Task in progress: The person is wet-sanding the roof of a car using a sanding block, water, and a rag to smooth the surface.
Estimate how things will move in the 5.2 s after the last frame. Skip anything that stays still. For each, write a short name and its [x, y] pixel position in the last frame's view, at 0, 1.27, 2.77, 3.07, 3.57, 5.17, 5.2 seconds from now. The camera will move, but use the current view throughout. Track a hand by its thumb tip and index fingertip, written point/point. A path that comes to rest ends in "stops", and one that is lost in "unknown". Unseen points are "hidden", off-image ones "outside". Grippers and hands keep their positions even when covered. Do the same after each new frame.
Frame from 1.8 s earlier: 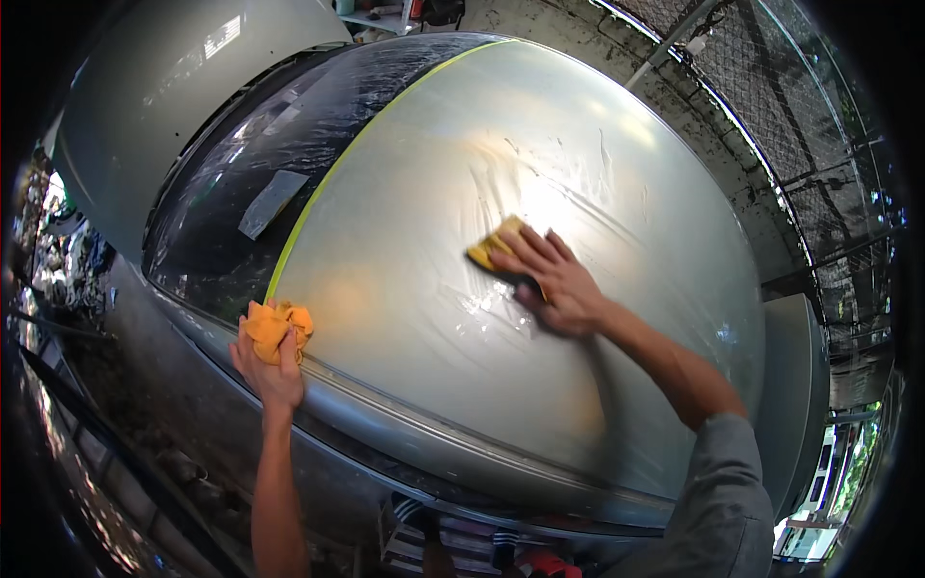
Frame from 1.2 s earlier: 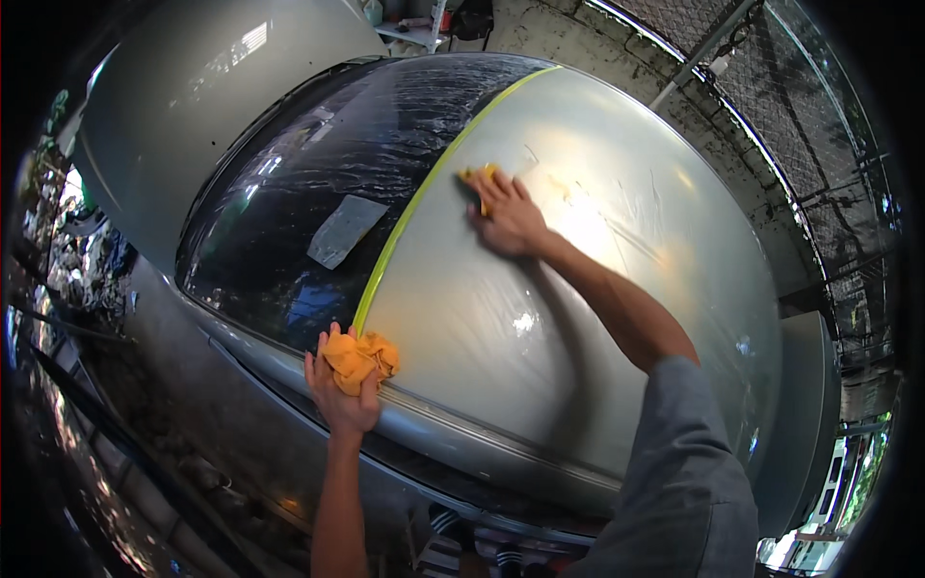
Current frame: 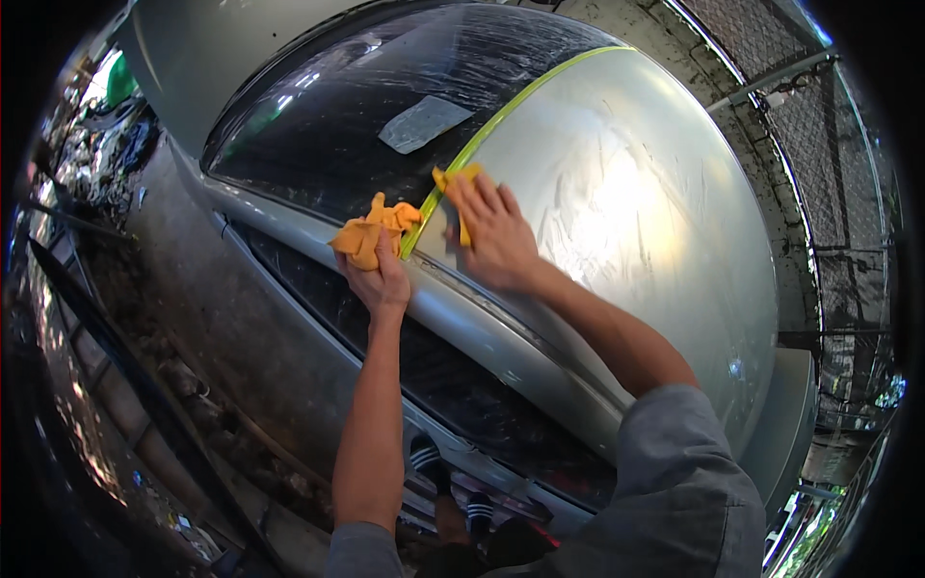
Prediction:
orange rag: [373, 234] [376, 227] [365, 238] [349, 238] [367, 231] [312, 215] [314, 215]
yellow and gray sandpaper sheet: [460, 195] [541, 139] [578, 90] [523, 186] [622, 148] [646, 312] [645, 321]
left hand: [382, 230]/[370, 217] [387, 220]/[382, 214] [375, 239]/[356, 217] [365, 237]/[343, 217] [373, 232]/[351, 213] [339, 210]/[324, 208] [332, 209]/[317, 207]
right hand: [453, 232]/[454, 184] [508, 197]/[511, 159] [539, 110]/[558, 90] [517, 207]/[535, 167] [595, 178]/[611, 152] [652, 296]/[672, 274] [639, 321]/[660, 294]

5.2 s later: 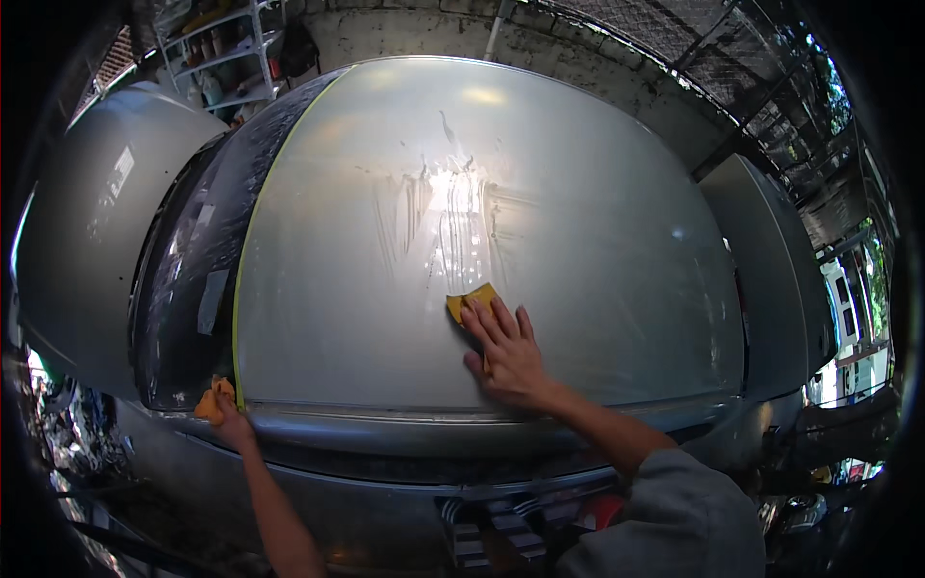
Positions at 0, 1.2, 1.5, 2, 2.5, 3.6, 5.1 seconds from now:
orange rag: [215, 400] [270, 384] [279, 361] [412, 336] [521, 301] [692, 324] [597, 511]
yellow and gray sandpaper sheet: [474, 305] [459, 363] [396, 361] [538, 344] [706, 312] [734, 430] [609, 543]
black sanding block: hidden hidden [414, 385] hidden hidden hidden [635, 510]
left hand: [220, 390]/[216, 393] [295, 380]/[265, 388] [300, 360]/[270, 366] [442, 350]/[388, 329] [531, 319]/[507, 283] [699, 344]/[692, 301] [593, 515]/[595, 505]
right hand: [465, 311]/[471, 269] [501, 394]/[459, 387] [429, 388]/[394, 378] [559, 390]/[549, 354] [655, 325]/[672, 303] [742, 440]/[741, 433] [579, 517]/[577, 517]

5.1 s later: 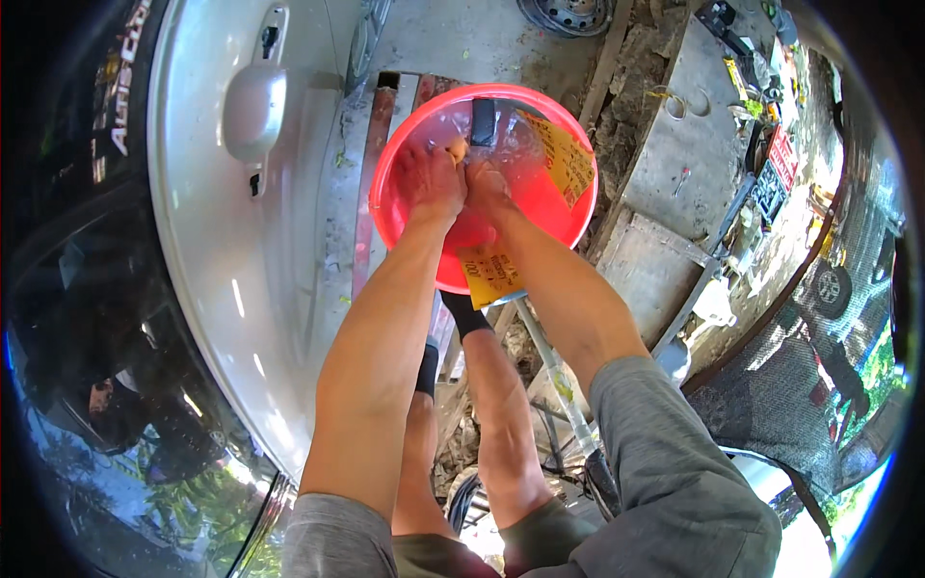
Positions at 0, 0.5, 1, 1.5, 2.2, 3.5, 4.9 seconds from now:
orange rag: [455, 150] [450, 171] [445, 195] [440, 238] [465, 194] [385, 252] hidden
yellow and gray sandpaper sheet: [565, 158] [559, 138] [569, 186] stops
yellow and gray sandpaper sheet: [493, 272] [493, 272] [493, 272] [493, 272] [493, 272] [413, 204] [431, 173]
left hand: [458, 167]/[438, 148] [456, 203]/[451, 191] [439, 219]/[439, 190] [435, 258]/[429, 224] [487, 179]/[457, 208] [390, 224]/[373, 226] [416, 191]/[404, 169]
right hand: [456, 182]/[461, 175] [536, 181]/[530, 158] [482, 209]/[483, 193] [417, 215]/[418, 215] [524, 216]/[509, 201] [458, 163]/[458, 158] [446, 167]/[453, 157]

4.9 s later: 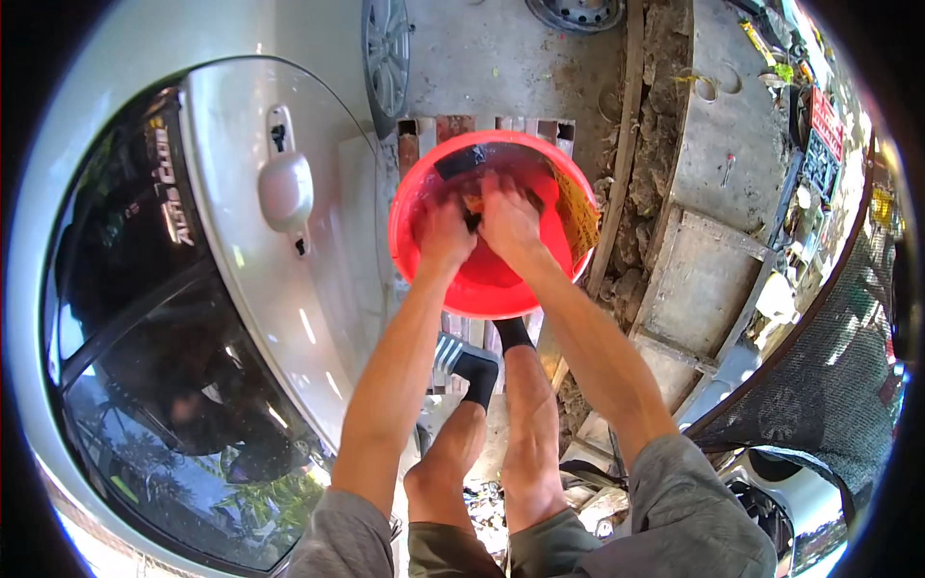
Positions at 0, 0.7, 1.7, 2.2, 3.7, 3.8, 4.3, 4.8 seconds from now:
orange rag: hidden hidden [104, 503] [90, 497] hidden hidden [70, 463] [71, 465]
yellow and gray sandpaper sheet: [473, 207] hidden hidden hidden hidden [38, 405] hidden hidden
left hand: [466, 222]/[454, 202] [468, 213]/[463, 204] [119, 478]/[99, 478] unknown
right hand: [489, 197]/[494, 188] [479, 213]/[485, 208] unknown

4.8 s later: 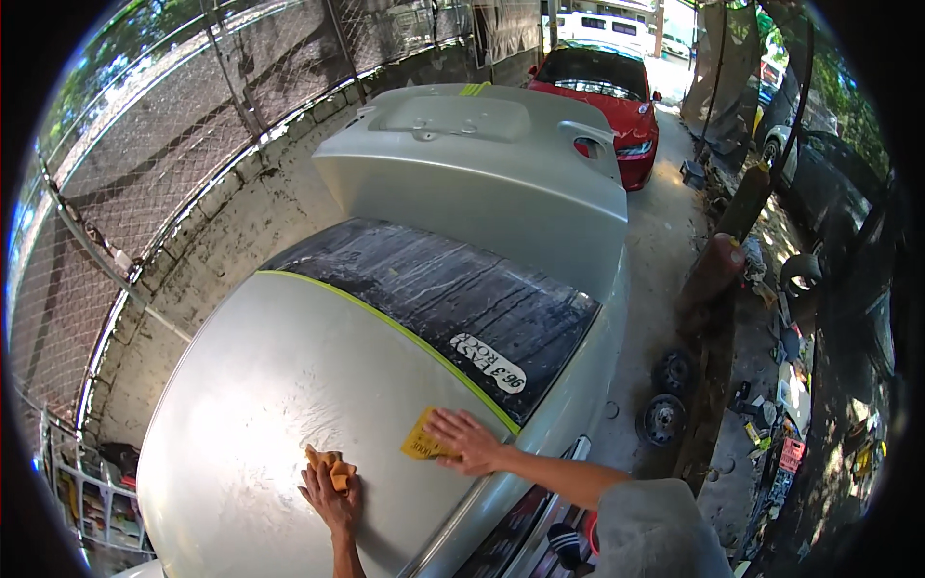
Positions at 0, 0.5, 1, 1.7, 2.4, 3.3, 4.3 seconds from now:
orange rag: [331, 468] [392, 417] [302, 446] [299, 445] [302, 446] [296, 447] [273, 447]
yellow and gray sandpaper sheet: [428, 436] [408, 388] [412, 379] [371, 349] [350, 342] [330, 422] [314, 443]
left hand: [351, 478]/[321, 462] [388, 430]/[383, 415] [319, 462]/[293, 438] [325, 463]/[296, 441] [327, 466]/[297, 444] [324, 462]/[298, 445] [300, 455]/[269, 440]
right hand: [430, 445]/[426, 408] [423, 428]/[409, 393] [424, 395]/[415, 360] [388, 360]/[376, 333] [360, 345]/[352, 323] [340, 424]/[329, 394] [325, 442]/[310, 415]

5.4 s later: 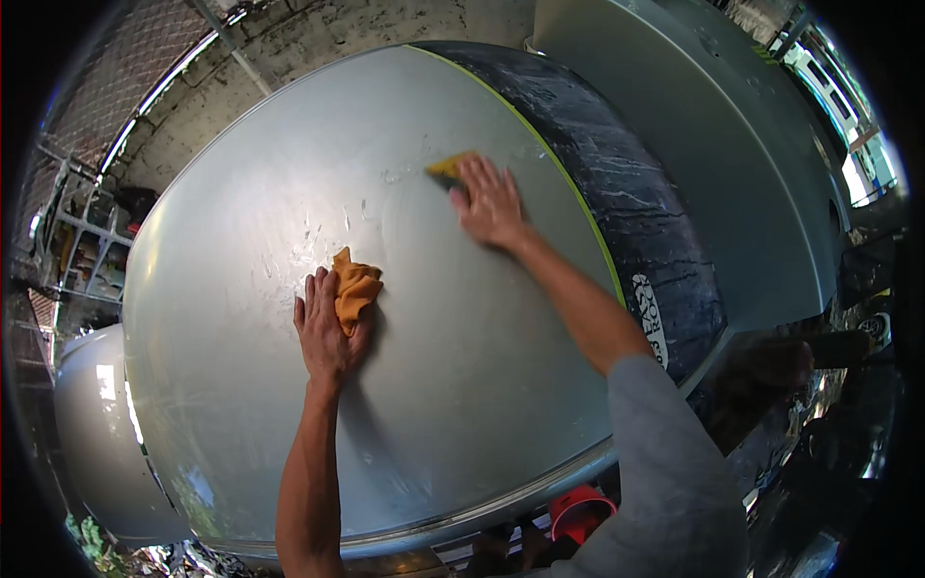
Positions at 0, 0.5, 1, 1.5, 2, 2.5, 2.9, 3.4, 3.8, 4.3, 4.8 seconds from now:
orange rag: [354, 289] [332, 299] [339, 300] [328, 300] [356, 286] [363, 272] [360, 277] [357, 282] [358, 282] [331, 287] [337, 287]
yellow and gray sandpaper sheet: [452, 172] [475, 192] [494, 140] [563, 284] [470, 224] [399, 201] [422, 195] [456, 222] [492, 199] [555, 271] [563, 261]
left hand: [363, 314]/[328, 274] [346, 318]/[314, 279] [349, 323]/[320, 282] [339, 322]/[310, 281] [362, 314]/[329, 271] [368, 303]/[337, 266] unknown
right hand: [449, 210]/[458, 174] [482, 196]/[490, 164] [505, 166]/[509, 139] [556, 299]/[569, 255] [490, 266]/[492, 220] [411, 244]/[409, 197] [432, 242]/[436, 197] [470, 261]/[477, 216] [501, 244]/[503, 205] [556, 297]/[568, 256] [562, 290]/[572, 246]

